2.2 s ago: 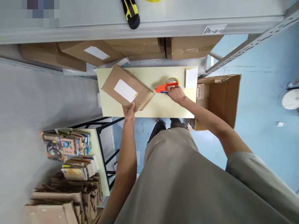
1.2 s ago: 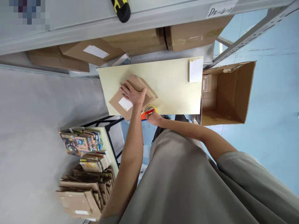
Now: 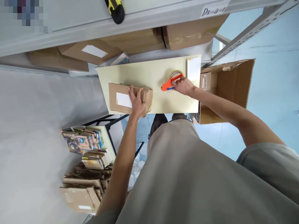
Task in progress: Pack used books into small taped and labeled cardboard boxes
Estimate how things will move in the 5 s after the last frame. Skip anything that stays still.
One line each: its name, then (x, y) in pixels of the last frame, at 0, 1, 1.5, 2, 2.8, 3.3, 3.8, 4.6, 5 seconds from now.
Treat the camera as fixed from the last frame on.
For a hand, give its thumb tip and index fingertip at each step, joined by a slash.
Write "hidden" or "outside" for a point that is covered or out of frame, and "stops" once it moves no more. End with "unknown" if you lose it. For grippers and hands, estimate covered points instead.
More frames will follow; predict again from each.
small cardboard box with white label: (130, 100) (74, 102) (74, 102) (118, 93) (123, 91) (126, 93) (123, 93) (145, 92) (150, 80)
orange and blue tape dispenser: (171, 83) (136, 70) outside outside stops
left hand: (147, 102)/(143, 88) (123, 88)/(124, 76) (61, 31)/outside (130, 101)/(130, 92) (138, 107)/(136, 99) (117, 68)/(116, 68) (112, 65)/(115, 76) (137, 90)/(141, 92) (144, 96)/(141, 93)
right hand: (172, 89)/(171, 83) (134, 74)/(145, 75) outside (133, 78)/(133, 69) (149, 100)/(148, 99) (151, 98)/(150, 103) (151, 92)/(146, 94) (159, 91)/(163, 92) (165, 96)/(169, 87)

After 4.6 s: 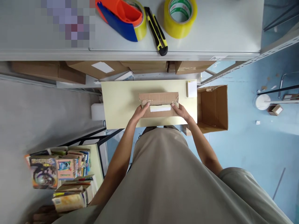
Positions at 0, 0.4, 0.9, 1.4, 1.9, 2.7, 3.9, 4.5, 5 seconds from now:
small cardboard box with white label: (159, 105) (163, 95) stops
white adhesive label: hidden hidden hidden hidden (194, 94) (193, 100) (176, 105) (153, 107) (134, 118)
left hand: (149, 103)/(150, 105) (156, 109)/(150, 106) (141, 110)/(138, 101) (162, 104)/(160, 98) (188, 101)/(191, 93) (186, 104)/(188, 97) (164, 111)/(164, 110) (144, 113)/(147, 114) (132, 116)/(137, 117)
right hand: (171, 104)/(171, 105) (175, 108)/(175, 101) (186, 96)/(185, 85) (186, 92)/(186, 80) (196, 100)/(192, 101) (194, 108)/(191, 110) (183, 95)/(186, 93) (156, 101)/(160, 99) (125, 118)/(136, 117)

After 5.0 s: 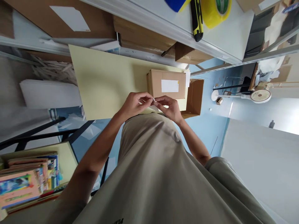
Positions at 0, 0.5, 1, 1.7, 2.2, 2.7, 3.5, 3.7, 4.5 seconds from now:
white adhesive label: (155, 103) (157, 92) (167, 90) (172, 95) (173, 97) (171, 97) (166, 85) stops
left hand: (155, 101)/(153, 102) (73, 77)/(73, 80) unknown
right hand: (153, 103)/(153, 102) (168, 92)/(170, 97) (175, 94)/(173, 97) (177, 97)/(173, 96) (179, 93)/(178, 95) (185, 102)/(183, 104) (175, 84)/(174, 88) stops

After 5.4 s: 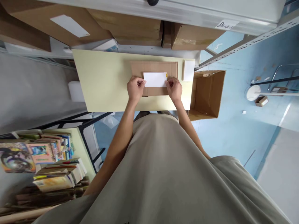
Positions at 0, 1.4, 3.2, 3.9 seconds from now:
small cardboard box with white label: (155, 78) (155, 78) (159, 106) (221, 102)
white adhesive label: (155, 80) (155, 79) hidden (225, 101)
left hand: (144, 81)/(144, 83) (143, 82)/(144, 83) (144, 100)/(142, 100) (221, 104)/(225, 95)
right hand: (166, 79)/(166, 83) (153, 84)/(151, 76) unknown

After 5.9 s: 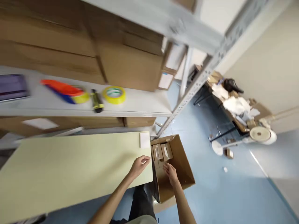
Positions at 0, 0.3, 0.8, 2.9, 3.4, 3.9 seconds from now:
left hand: (151, 159)/(151, 160) outside unknown
right hand: (166, 162)/(165, 164) (118, 181)/(122, 176) outside unknown

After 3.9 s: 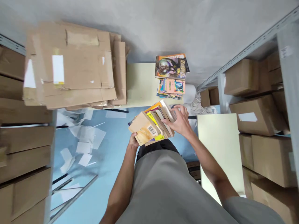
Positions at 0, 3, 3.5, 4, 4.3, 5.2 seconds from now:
stack of books with tan-yellow top cover: (150, 125) (138, 81) (136, 80) (136, 80) (136, 80) hidden
large comic book with dark sci-fi cover: (170, 67) (170, 67) (169, 69) (169, 69) (171, 57) (144, 51)
left hand: (140, 128)/(144, 123) (142, 91)/(143, 92) (157, 76)/(153, 75) (160, 68)/(158, 68) (162, 57)/(155, 58) (142, 71)/(144, 75)

